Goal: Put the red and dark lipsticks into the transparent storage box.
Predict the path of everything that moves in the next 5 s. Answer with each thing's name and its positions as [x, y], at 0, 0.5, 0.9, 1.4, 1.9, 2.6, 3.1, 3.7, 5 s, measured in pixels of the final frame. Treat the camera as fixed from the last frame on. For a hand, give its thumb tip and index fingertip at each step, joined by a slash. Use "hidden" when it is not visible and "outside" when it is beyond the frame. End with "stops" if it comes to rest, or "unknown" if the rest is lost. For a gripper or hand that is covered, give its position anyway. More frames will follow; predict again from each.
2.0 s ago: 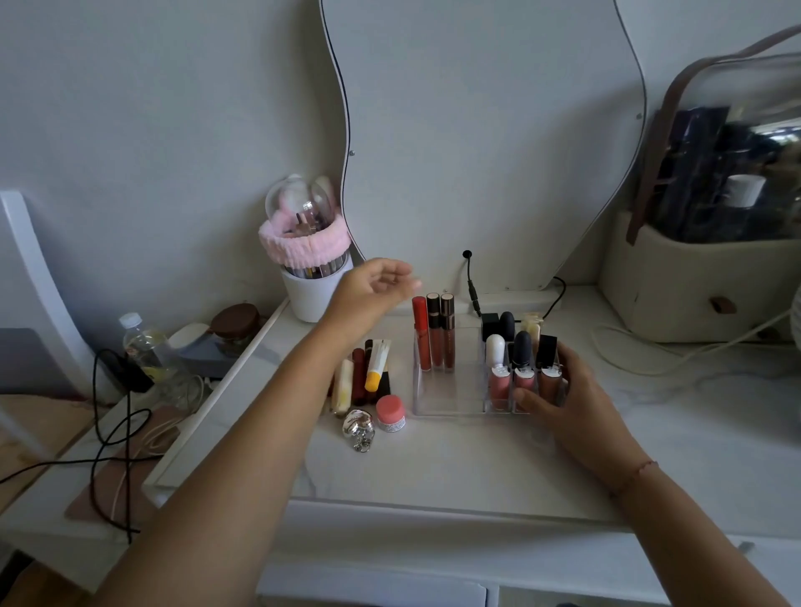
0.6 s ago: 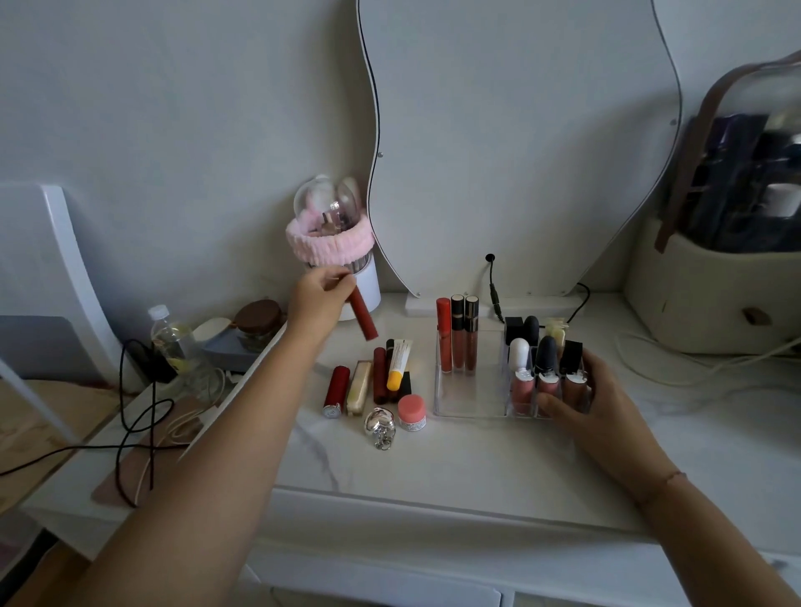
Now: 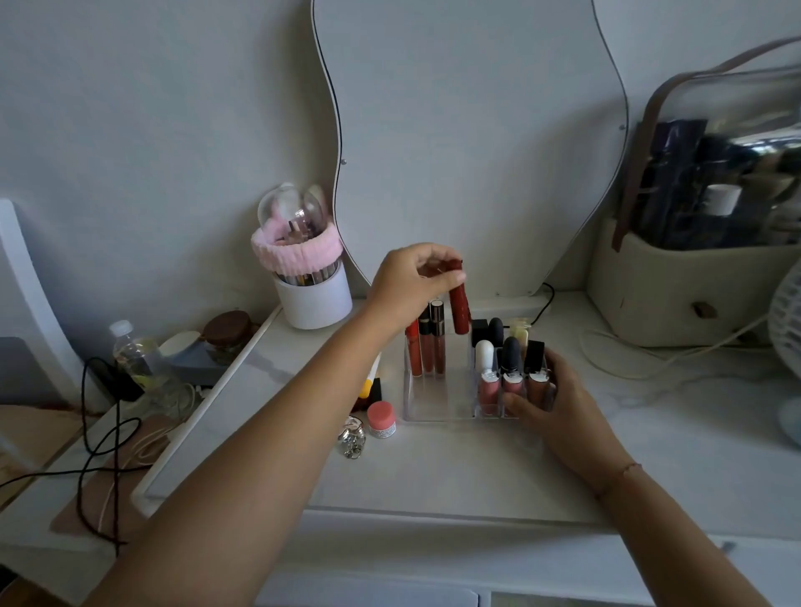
dark red lip glaze tube: [458, 298] [451, 341] [450, 348] stops
slim red lip glaze tube: [349, 382] [349, 382] [349, 382] [349, 382] [343, 382] [398, 325] [411, 355] stops
left hand: [463, 275]/[461, 256] [460, 321]/[462, 302] [467, 308]/[459, 290] [353, 352]/[350, 354] [353, 351]/[344, 353] [402, 299]/[393, 288] [418, 335]/[410, 322] [391, 319]/[378, 319] [363, 337]/[361, 334]

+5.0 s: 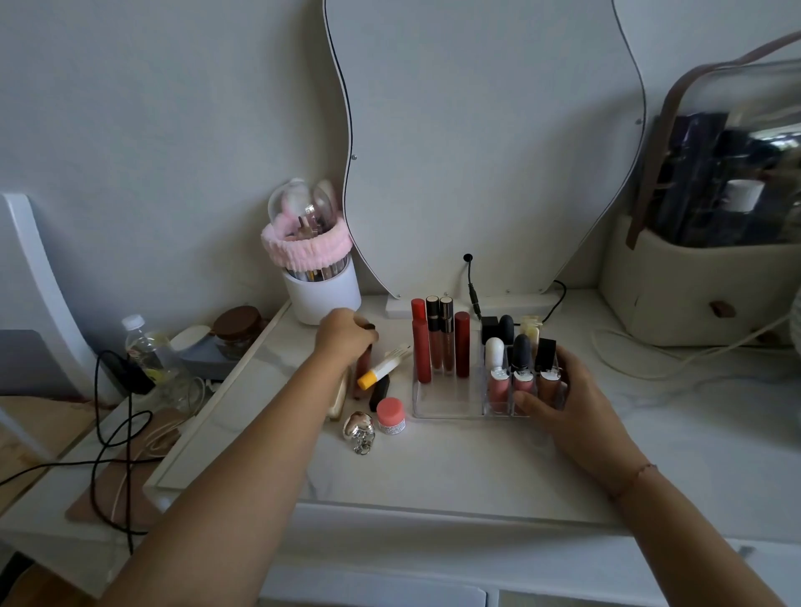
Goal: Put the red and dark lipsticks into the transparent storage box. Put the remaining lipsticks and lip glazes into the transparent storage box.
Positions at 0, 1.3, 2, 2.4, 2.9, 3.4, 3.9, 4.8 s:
dark lip glaze with black cap: [364, 357] [474, 339] stops
gold lipstick: [339, 397] [339, 397] [339, 397] [339, 397] [339, 397] [339, 397] [334, 367] [449, 349]
left hand: [373, 333]/[370, 330] [485, 310]/[480, 301] [484, 309]/[477, 289] [408, 291]/[405, 281] [404, 369]/[392, 352] [338, 369]/[325, 370] [341, 343]/[337, 336] [452, 337]/[447, 330]

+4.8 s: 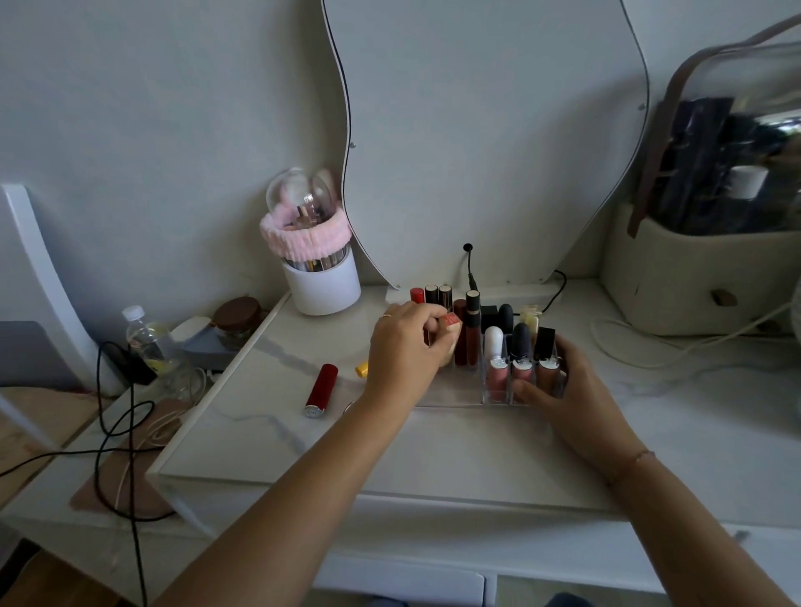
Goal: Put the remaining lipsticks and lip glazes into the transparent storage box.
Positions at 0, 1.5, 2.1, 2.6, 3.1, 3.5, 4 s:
red lipstick with silver end: [320, 389] [402, 339] [424, 359] stops
white tube with yellow cap: [363, 369] hidden hidden [381, 359] [377, 316] [422, 291] [469, 317]
left hand: [451, 326]/[446, 319] [409, 331]/[404, 316] [430, 357]/[412, 336] [371, 354]/[360, 349] [376, 326]/[376, 324] [432, 262]/[439, 275] [452, 287]/[457, 292]

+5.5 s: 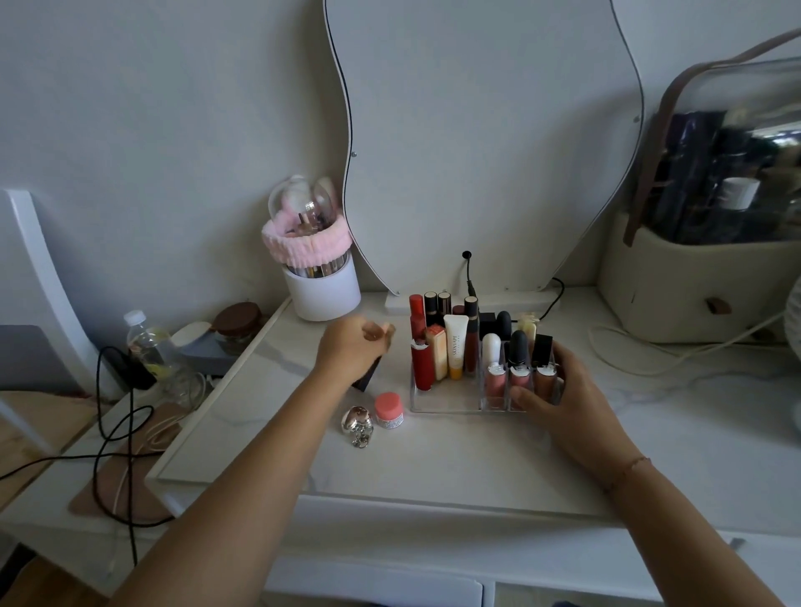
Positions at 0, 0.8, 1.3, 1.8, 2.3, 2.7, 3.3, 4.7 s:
black and gold lipstick: [373, 360] [472, 351] [467, 351] [465, 353] stops
ornate silver cosmetic case: [358, 426] [358, 426] [358, 426] [358, 426] [358, 426] [351, 414] [363, 408] hidden
left hand: [391, 332]/[382, 338] [482, 332]/[485, 313] [468, 328]/[469, 311] [392, 349]/[387, 331] [397, 421]/[380, 376] [366, 424]/[358, 410] [406, 404]/[387, 373] [459, 335]/[460, 321]

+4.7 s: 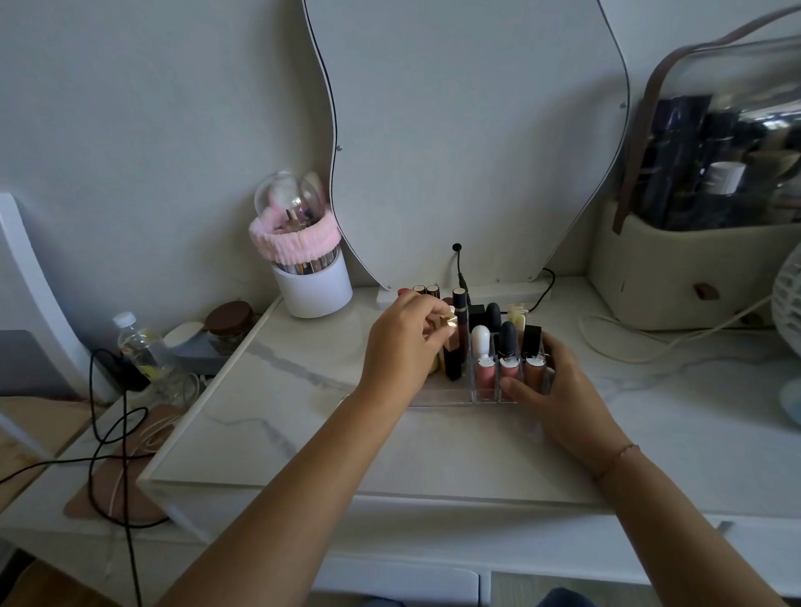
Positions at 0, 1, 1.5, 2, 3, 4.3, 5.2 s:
ornate silver cosmetic case: hidden [343, 401] [419, 328] [426, 372] [436, 385] hidden [424, 390]
left hand: [449, 329]/[449, 314] [353, 397]/[346, 377] [434, 337]/[425, 308] [430, 389]/[427, 354] [430, 393]/[430, 380] [447, 407]/[451, 367] [397, 406]/[390, 385]

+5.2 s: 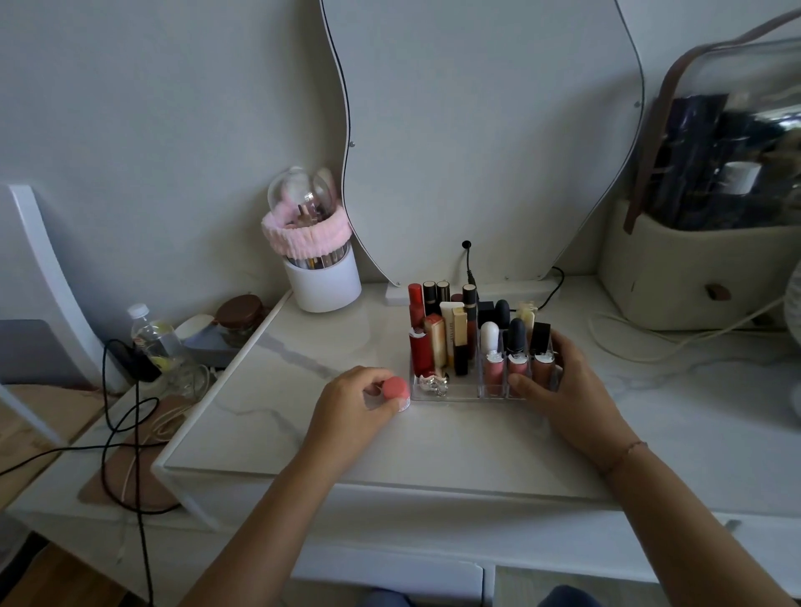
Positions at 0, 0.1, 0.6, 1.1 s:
small jar with pink lid: [396, 392] [399, 382] [467, 364] [464, 370]
left hand: [406, 400]/[399, 378] [412, 389]/[402, 372] [479, 369]/[465, 346] [472, 373]/[467, 350]

